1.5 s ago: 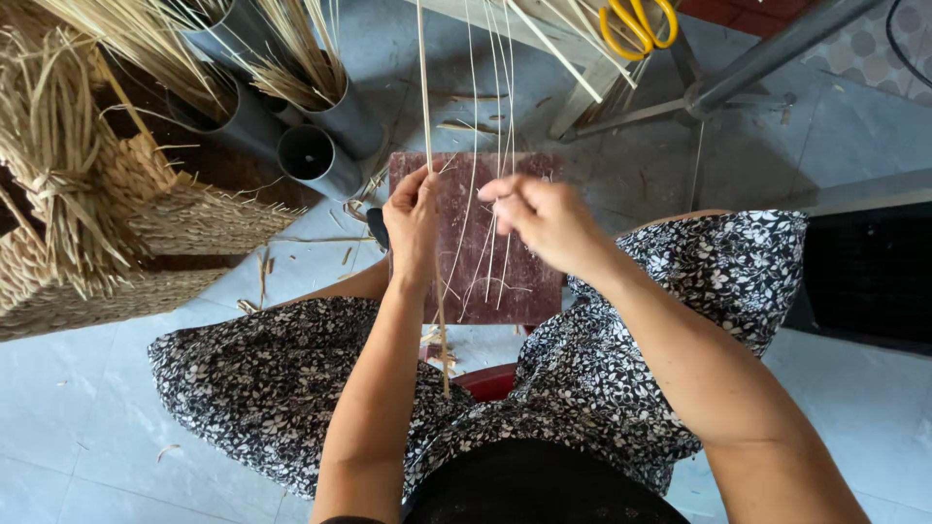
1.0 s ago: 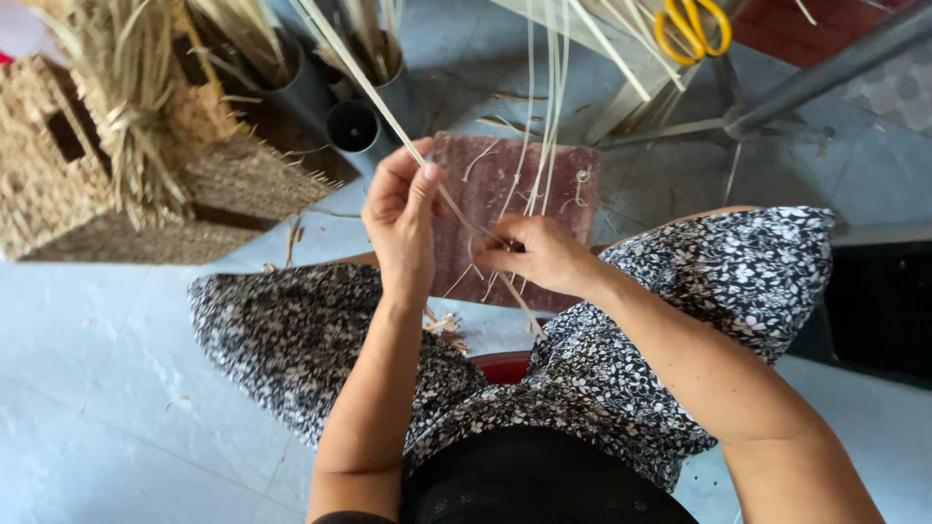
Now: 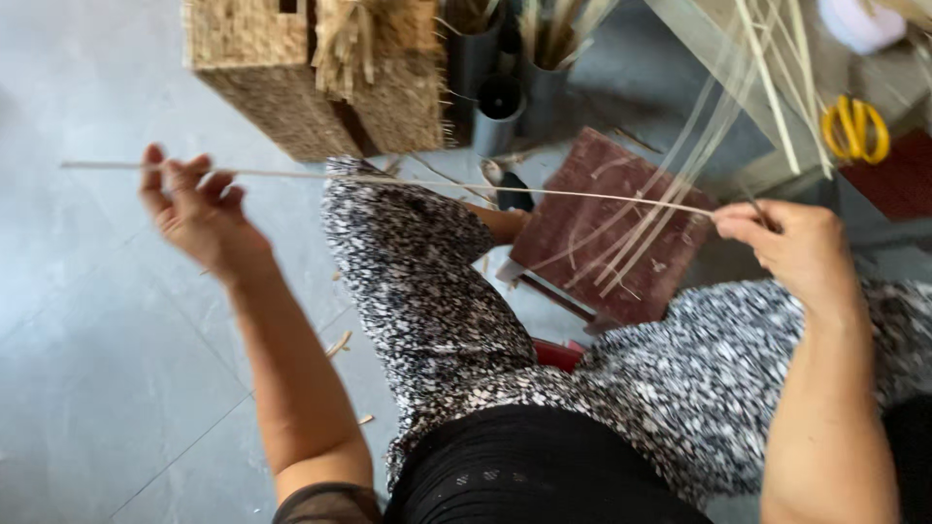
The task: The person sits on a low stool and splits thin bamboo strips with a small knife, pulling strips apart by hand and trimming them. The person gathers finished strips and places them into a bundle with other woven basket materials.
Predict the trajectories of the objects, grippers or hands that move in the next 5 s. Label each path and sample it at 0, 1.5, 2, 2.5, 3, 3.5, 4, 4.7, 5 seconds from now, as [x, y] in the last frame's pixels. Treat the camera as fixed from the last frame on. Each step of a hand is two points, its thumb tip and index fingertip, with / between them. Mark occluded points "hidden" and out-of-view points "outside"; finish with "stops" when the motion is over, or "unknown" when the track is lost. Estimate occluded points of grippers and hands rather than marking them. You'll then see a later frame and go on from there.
small black-handled knife: [763, 215] [615, 325] [629, 349] [626, 353] [630, 363] [632, 364] [643, 359] [644, 343] [626, 337]
thin bamboo strip: [386, 180] [479, 364] [593, 281] [604, 282] [611, 287] [614, 290] [622, 294] [620, 284] [616, 278]
left hand: [166, 166]/[152, 150] [576, 277]/[582, 252] [589, 296]/[598, 267] [599, 295]/[605, 268] [603, 293]/[613, 273] [609, 297]/[616, 279] [614, 302]/[625, 285] [596, 306]/[606, 285] [599, 290]/[601, 276]
right hand: [721, 226]/[724, 216] [644, 287]/[588, 253] [648, 313]/[615, 267] [647, 321]/[618, 274] [653, 335]/[628, 280] [655, 335]/[629, 286] [662, 329]/[634, 297] [659, 296]/[631, 267] [635, 288]/[607, 271]

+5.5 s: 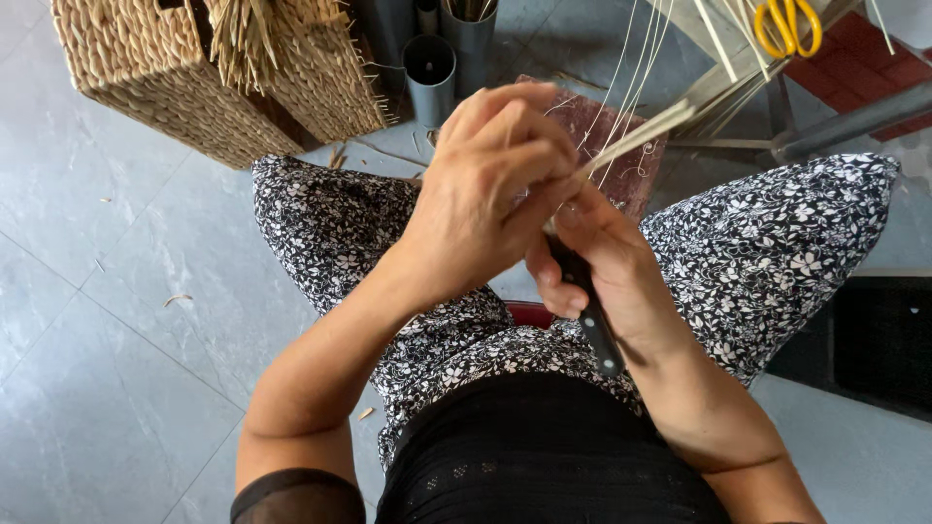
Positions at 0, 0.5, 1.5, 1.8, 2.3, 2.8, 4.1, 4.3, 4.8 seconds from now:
small black-handled knife: [578, 284] [533, 256] [532, 262] [551, 256] [577, 246] [590, 162] [545, 240] [542, 236] [600, 196]
thin bamboo strip: [590, 166] [523, 191] [550, 117] [563, 122] [546, 89] [563, 121] [514, 46] outside [517, 9]
thin bamboo strip: hidden hidden hidden hidden hidden hidden [523, 131] [508, 132] [604, 111]
left hand: [576, 179]/[569, 168] [570, 63]/[542, 62] [575, 78]/[565, 73] [553, 165]/[550, 172] [547, 135]/[559, 126] [542, 225]/[555, 217] [534, 57]/[538, 41] outside [515, 48]/[528, 36]
right hand: [558, 217]/[525, 208] [514, 219]/[501, 225] [507, 232]/[507, 239] [528, 214]/[526, 222] [556, 192]/[544, 200] [572, 127]/[558, 134] [523, 197]/[514, 197] [517, 199]/[509, 201] [594, 145]/[584, 143]

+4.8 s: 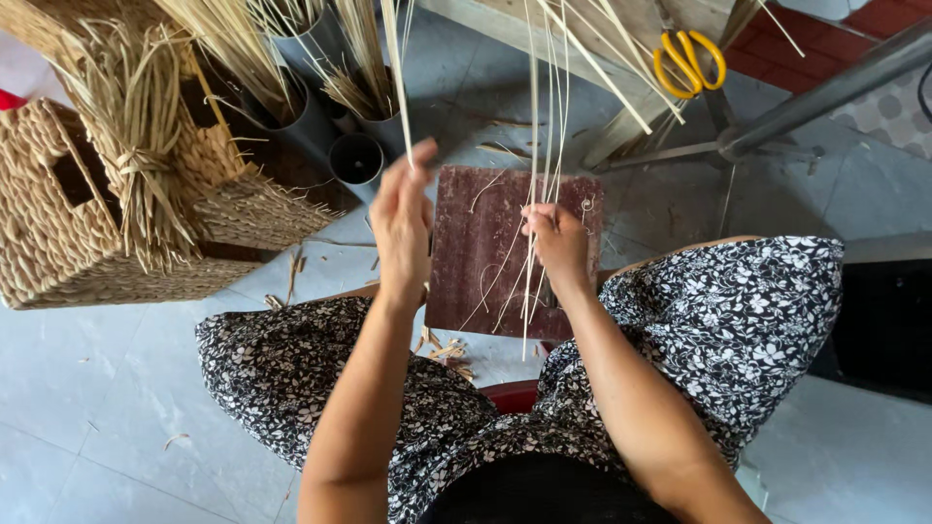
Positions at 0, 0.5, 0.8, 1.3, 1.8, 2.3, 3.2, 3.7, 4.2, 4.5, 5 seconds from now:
small black-handled knife: [550, 262] [557, 247] [526, 260] [545, 313] [494, 355] [487, 428] [448, 492] [443, 497] [444, 496] [444, 490] [450, 474]
thin bamboo strip: [406, 131] [424, 148] [368, 184] [257, 310] [207, 491] [285, 523] outside outside outside outside outside
left hand: [413, 170]/[426, 149] [444, 261]/[446, 237] [425, 276]/[423, 264] [369, 307]/[376, 308] [418, 410]/[414, 385] [388, 442]/[395, 413] [409, 459]/[394, 455] [409, 455]/[392, 454] [411, 453]/[391, 460] [418, 452]/[394, 459] [411, 449]/[403, 445]
right hand: [531, 213]/[521, 212] [542, 206]/[541, 194] [506, 247]/[491, 246] [502, 299]/[497, 302] [450, 372]/[455, 369] [483, 416]/[449, 412] [472, 494]/[427, 442] [467, 501]/[422, 445] [466, 503]/[427, 443] [467, 492]/[432, 440] [469, 474]/[433, 423]

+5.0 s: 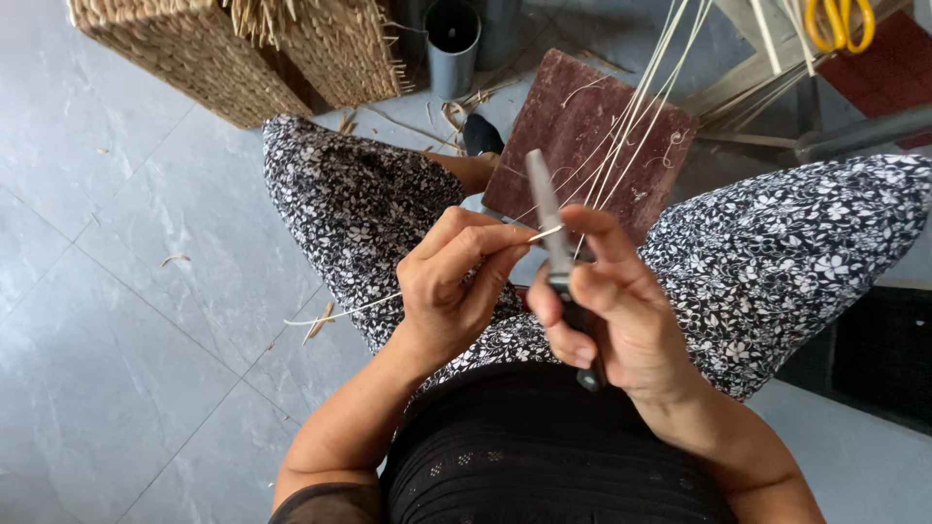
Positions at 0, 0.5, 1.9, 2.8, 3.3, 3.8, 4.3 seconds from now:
small black-handled knife: [562, 271] [556, 281] [508, 241] [547, 225] [594, 210] [592, 199] [625, 154]
thin bamboo strip: [400, 294] [355, 316] [524, 179] [551, 138] [612, 103] [587, 108] [490, 66]
left hand: [520, 246]/[524, 231] [552, 227]/[555, 203] [579, 34]/[548, 6] [606, 78]/[602, 69] [620, 98]/[622, 91] [604, 67]/[613, 54] [510, 86]/[526, 75]
right hand: [587, 272]/[559, 220] [580, 266]/[549, 212] [507, 224]/[490, 218] [546, 187]/[523, 174] [594, 169]/[575, 152] [601, 163]/[579, 145] [650, 137]/[634, 113]

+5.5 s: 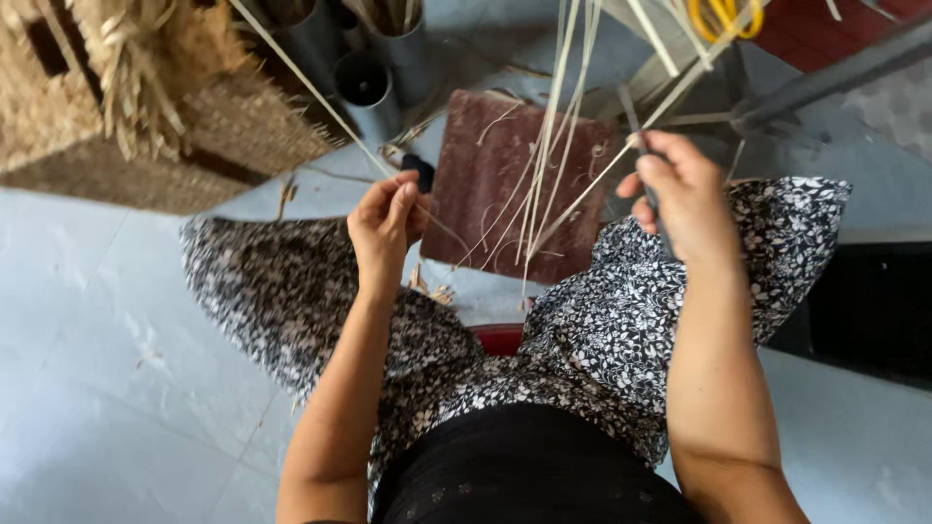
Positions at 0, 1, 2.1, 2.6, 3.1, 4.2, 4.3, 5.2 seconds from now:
small black-handled knife: [647, 167] [516, 188] [663, 146] [658, 152] [646, 151] [622, 171] [620, 170] [608, 159]
thin bamboo strip: [349, 131] [371, 136] [504, 106] [492, 54] hidden hidden hidden hidden
thin bamboo strip: [546, 138] [546, 138] [546, 138] [546, 138] [546, 138] [546, 138] [546, 138] [559, 112]
thin bamboo strip: [641, 131] [585, 114] [585, 114] [585, 114] [585, 114] [609, 112] [608, 111] [617, 105]
left hand: [408, 188]/[413, 178] [432, 157]/[448, 150] [547, 172]/[572, 183] [461, 28]/[484, 21] outside [522, 215]/[526, 207] [524, 212]/[526, 205] [551, 155]/[544, 157]
right hand: [642, 158]/[631, 139] [518, 202]/[510, 169] [672, 137]/[670, 108] [667, 146]/[662, 119] [653, 148]/[646, 122] [603, 158]/[609, 163] [601, 157]/[605, 162] [586, 143]/[584, 149]

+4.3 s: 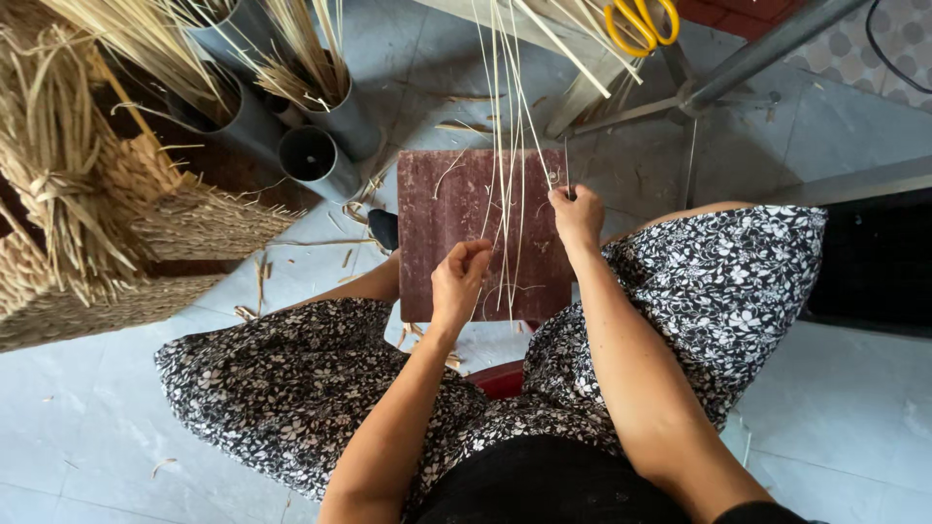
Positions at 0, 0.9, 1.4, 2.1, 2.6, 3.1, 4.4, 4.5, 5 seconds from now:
small black-handled knife: [569, 189] [553, 185] [557, 182] [544, 177] [543, 183] [511, 199] [531, 236] [523, 244] [470, 464]
thin bamboo strip: [504, 153] [493, 152] [486, 187] [484, 215] [467, 212] [469, 214] [238, 487] outside outside
thin bamboo strip: [539, 146] [540, 153] [521, 175] [521, 175] [521, 175] [510, 177] [496, 166] stops
left hand: [486, 252]/[487, 243] [497, 192]/[492, 194] [487, 222]/[490, 220] [484, 262]/[485, 255] [471, 256]/[473, 249] [472, 257]/[472, 250] [366, 516]/[356, 520] outside outside
right hand: [547, 180]/[553, 184] [528, 174]/[528, 180] [534, 169]/[533, 164] [514, 176]/[512, 172] [518, 170]/[517, 179] [490, 193]/[490, 196] [533, 220]/[483, 225] [534, 221]/[480, 223] [445, 443]/[394, 402]

